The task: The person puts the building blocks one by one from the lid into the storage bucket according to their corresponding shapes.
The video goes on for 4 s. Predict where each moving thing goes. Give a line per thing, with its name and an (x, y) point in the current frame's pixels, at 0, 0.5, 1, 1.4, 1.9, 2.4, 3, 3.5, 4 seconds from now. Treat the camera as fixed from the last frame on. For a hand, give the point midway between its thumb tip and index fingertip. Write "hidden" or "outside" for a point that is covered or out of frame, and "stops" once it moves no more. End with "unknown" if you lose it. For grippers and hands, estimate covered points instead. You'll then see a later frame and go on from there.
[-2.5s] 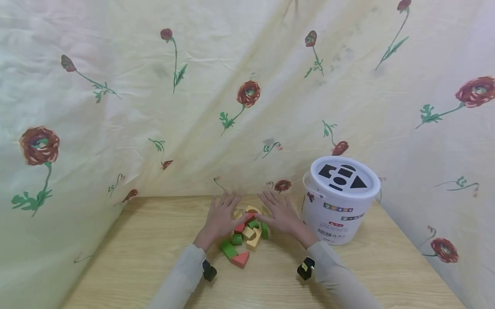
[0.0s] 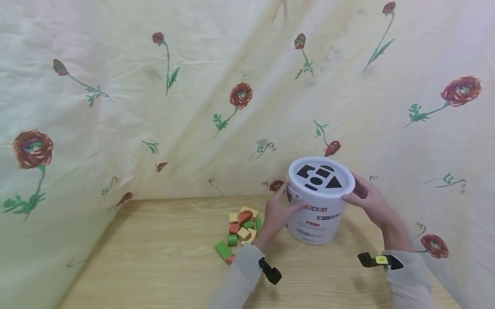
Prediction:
white shape-sorter bucket with lid: (318, 200) (300, 200) (289, 198) stops
left hand: (305, 189) (286, 188) (276, 187) (273, 189) (263, 204) (269, 225) (269, 223) (272, 227) (273, 229)
right hand: (351, 183) (332, 183) (321, 183) (320, 180) unknown

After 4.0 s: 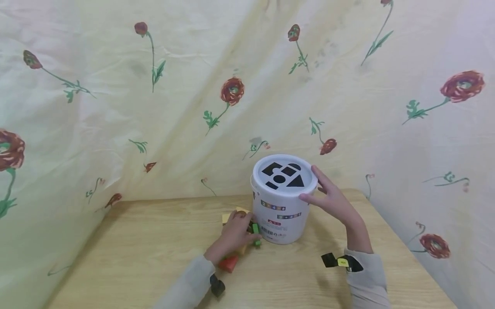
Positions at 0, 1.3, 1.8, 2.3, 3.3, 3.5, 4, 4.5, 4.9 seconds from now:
flat green rectangular block: (256, 233) (257, 228) (255, 191) (260, 176) (271, 177) (271, 177) hidden hidden hidden
left hand: (268, 230) (270, 224) (265, 186) (272, 168) (284, 172) (284, 172) (283, 173) (273, 177) (258, 190)

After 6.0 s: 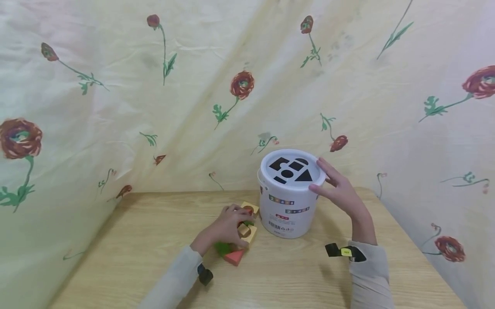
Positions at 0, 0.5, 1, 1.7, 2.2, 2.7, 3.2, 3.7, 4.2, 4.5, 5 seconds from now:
yellow arch block: (251, 234) (251, 234) (257, 237) (256, 242) (261, 237) (260, 222) (247, 183) (255, 159) (268, 152) (273, 151) (279, 155)
left hand: (260, 234) (259, 237) (264, 238) (259, 238) (262, 239) (260, 228) (248, 192) (257, 168) (271, 160) (277, 160) (283, 162)

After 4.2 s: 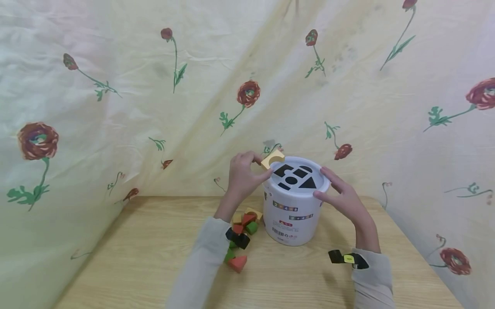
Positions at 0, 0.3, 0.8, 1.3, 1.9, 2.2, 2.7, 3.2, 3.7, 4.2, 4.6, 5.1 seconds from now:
yellow arch block: (272, 158) (278, 157) (283, 161) (285, 163) (285, 164) hidden hidden hidden hidden hidden hidden hidden
left hand: (275, 166) (281, 166) (287, 168) (289, 169) (288, 169) (289, 168) (282, 169) (264, 187) (257, 205) (257, 211) (256, 212) (251, 212)

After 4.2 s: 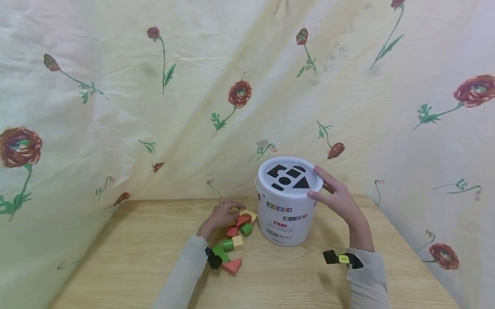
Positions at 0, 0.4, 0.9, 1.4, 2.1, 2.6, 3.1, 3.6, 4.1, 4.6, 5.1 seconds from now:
yellow arch block: (249, 215) (247, 213) (242, 212) (242, 211) (240, 203) (239, 186) (243, 171) (258, 157) (273, 159) (277, 161) (279, 163)
left hand: (251, 212) (250, 214) (245, 214) (245, 215) (243, 209) (241, 194) (245, 180) (260, 165) (274, 166) (278, 168) (280, 168)

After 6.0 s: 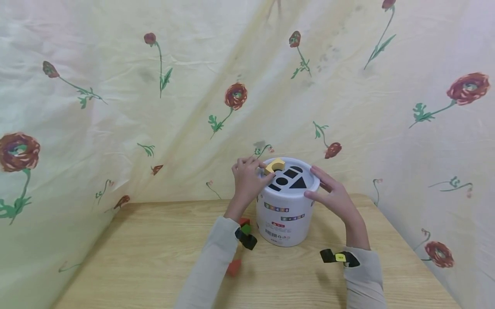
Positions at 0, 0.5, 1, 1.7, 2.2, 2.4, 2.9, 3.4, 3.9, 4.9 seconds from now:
red triangular block: (244, 221) (244, 221) (244, 221) (244, 221) (244, 221) (244, 221) (244, 221) (243, 221) (242, 224) (237, 191)
left hand: (278, 170) (278, 169) (275, 169) (253, 186) (248, 211) (247, 215) (247, 219) (251, 221) (252, 222) (246, 191)

